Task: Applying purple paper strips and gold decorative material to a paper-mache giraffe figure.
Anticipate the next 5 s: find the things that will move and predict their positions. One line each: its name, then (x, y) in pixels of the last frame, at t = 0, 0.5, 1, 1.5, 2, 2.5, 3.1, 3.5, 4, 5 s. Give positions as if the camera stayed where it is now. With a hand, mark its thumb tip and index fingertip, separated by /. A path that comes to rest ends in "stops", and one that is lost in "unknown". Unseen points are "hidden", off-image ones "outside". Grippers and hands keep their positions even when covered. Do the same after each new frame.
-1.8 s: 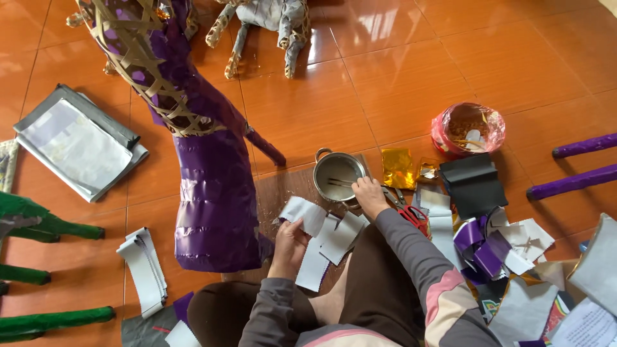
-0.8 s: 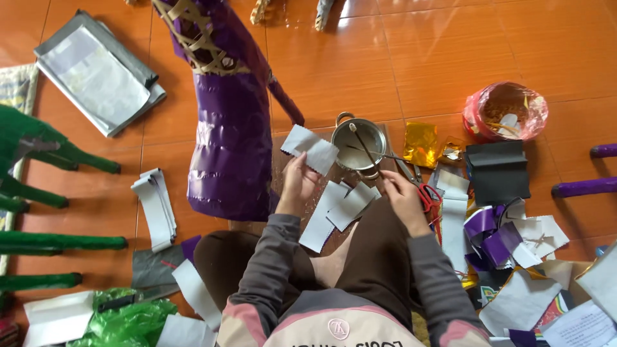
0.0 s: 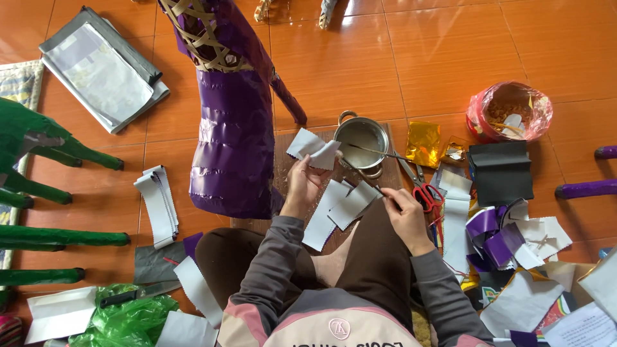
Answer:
purple paper strip with white back: (314, 149) (310, 154) (313, 157) (332, 185) (298, 177) (245, 103) (244, 90) (249, 84) (247, 101) (238, 93)
thin wooden glue stick: (365, 178) (385, 156) (374, 152) hidden hidden hidden hidden hidden hidden hidden
left hand: (305, 155)/(314, 152) (304, 158)/(315, 151) (305, 162)/(319, 156) (316, 184)/(325, 186) (267, 196)/(269, 190) (189, 97)/(212, 100) (197, 65)/(213, 74) (206, 58)/(215, 53) (207, 57)/(217, 61) (186, 66)/(193, 72)
right hand: (384, 198)/(383, 189) (386, 181)/(385, 172) (377, 173)/(377, 159) (347, 178)/(345, 175) (331, 162)/(325, 160) (283, 84)/(273, 84) (261, 77)/(265, 82) (272, 68)/(275, 77) (262, 89)/(259, 90) (265, 80)/(273, 87)

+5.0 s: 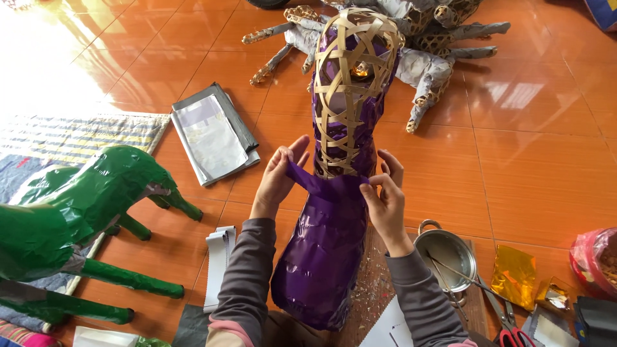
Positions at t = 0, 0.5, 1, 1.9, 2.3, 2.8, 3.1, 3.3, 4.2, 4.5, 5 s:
purple paper strip with white back: (330, 186) (342, 183) (340, 182) (341, 178) hidden hidden hidden hidden hidden hidden hidden
purple paper strip with white back: hidden hidden hidden hidden (386, 303) (386, 303) (383, 308) (385, 310) (384, 327) (372, 332) (371, 309)
left hand: (287, 153)/(292, 159) (312, 146)/(317, 153) (308, 145)/(323, 136) (299, 151)/(303, 139) (242, 257)/(245, 259) (338, 323)/(345, 324) (345, 317)/(352, 319) (348, 319)/(355, 320) (364, 311)/(377, 326) (361, 320)/(369, 322) (363, 327)/(370, 319)
right hand: (363, 183)/(367, 188) (370, 172)/(371, 178) (372, 175)/(381, 159) (383, 194)/(386, 171) (379, 320)/(377, 310) (390, 310)/(389, 304) (388, 313)/(392, 305) (397, 313)/(396, 308) (369, 343)/(368, 336) outside/(362, 340) (368, 296)/(365, 288)

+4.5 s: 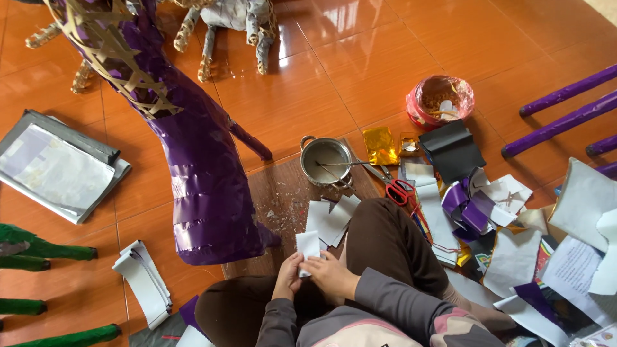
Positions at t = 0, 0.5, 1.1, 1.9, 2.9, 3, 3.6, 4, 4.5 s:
purple paper strip with white back: (308, 251) (302, 237) (298, 229) (297, 234) stops
thin wooden glue stick: (334, 175) (334, 175) (331, 184) (327, 196) (312, 231) (314, 227) (313, 222) (320, 222) (325, 234)
right hand: (311, 275)/(303, 261) (298, 230)/(293, 226) (344, 178)/(342, 175) (334, 209)/(328, 206) (326, 231)/(318, 224) (329, 234)/(317, 228) (325, 227)/(317, 221) (331, 226)/(322, 219) (337, 238)/(332, 232)

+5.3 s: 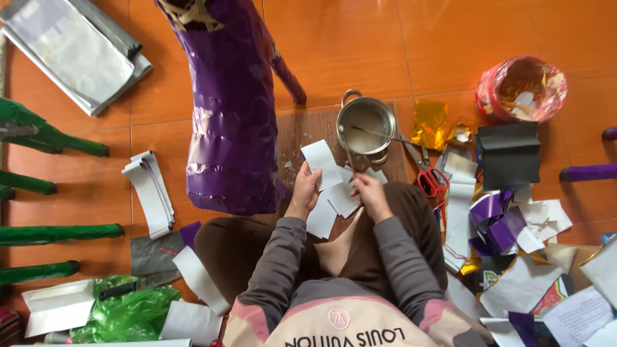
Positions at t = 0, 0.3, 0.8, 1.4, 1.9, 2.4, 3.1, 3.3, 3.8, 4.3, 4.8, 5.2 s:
purple paper strip with white back: (322, 164) (324, 153) (325, 133) (325, 138) (339, 155) (332, 166) (321, 178) (279, 129) (226, 36) stops
thin wooden glue stick: (349, 159) (359, 176) (356, 176) (352, 177) (362, 143) (371, 138) stops
left hand: (321, 169)/(319, 155) (323, 159)/(323, 144) (313, 136)/(320, 129) (313, 141)/(322, 132) (327, 153)/(334, 141) (315, 162)/(326, 154) (297, 196)/(296, 190) (236, 154)/(235, 145) (160, 35)/(173, 29) outside outside/(188, 2) outside
right hand: (357, 180)/(354, 175) (369, 188)/(361, 185) (381, 211)/(381, 200) (385, 205)/(379, 193) (384, 171)/(380, 159) (353, 182)/(343, 172) (362, 159)/(357, 160) (329, 111)/(319, 107) (273, 13)/(259, 8) (263, 6)/(258, 14) outside/(256, 4) outside

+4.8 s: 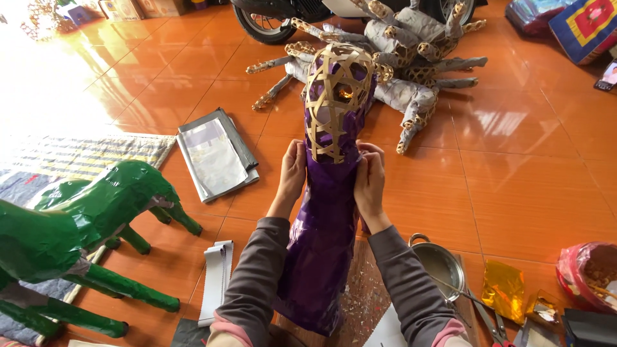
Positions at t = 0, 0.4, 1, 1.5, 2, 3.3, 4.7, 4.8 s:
left hand: (300, 143)/(310, 148) (303, 143)/(311, 146) (292, 148)/(300, 136) (306, 161)/(304, 142) (342, 174)/(310, 142) (352, 326)/(364, 328) (352, 333)/(358, 336) (352, 333)/(358, 336)
right hand: (364, 155)/(358, 158) (360, 156)/(358, 153) (370, 146)/(359, 126) (366, 149)/(369, 125) (327, 155)/(374, 119) (367, 344)/(368, 330) (399, 322)/(402, 312) (397, 321)/(402, 313)

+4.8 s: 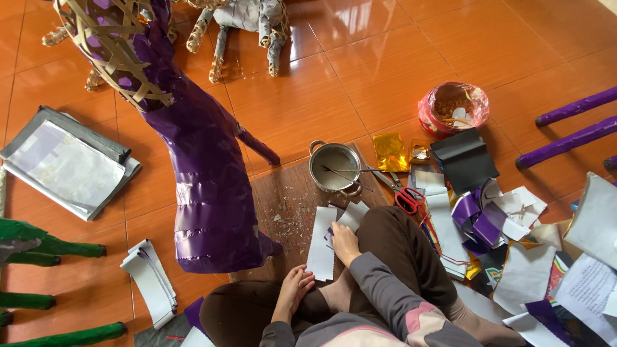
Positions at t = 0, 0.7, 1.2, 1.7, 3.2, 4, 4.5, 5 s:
purple paper strip with white back: (325, 241) (303, 259) (312, 242) hidden (308, 244) (309, 239) stops
thin wooden glue stick: (347, 179) (347, 179) (347, 179) (347, 179) (336, 213) (320, 268) (330, 250) (304, 227)
left hand: (301, 266)/(307, 264) (299, 250)/(302, 246) (315, 261)/(303, 250) (319, 267)/(320, 258) (307, 253)/(310, 249) (304, 250)/(307, 247) stops
right hand: (332, 236)/(333, 227) (315, 289)/(316, 280) (314, 248)/(309, 246) (329, 263)/(328, 261) (346, 220)/(339, 220) (339, 274)/(331, 268) (348, 262)/(342, 255) (325, 241)/(314, 231)

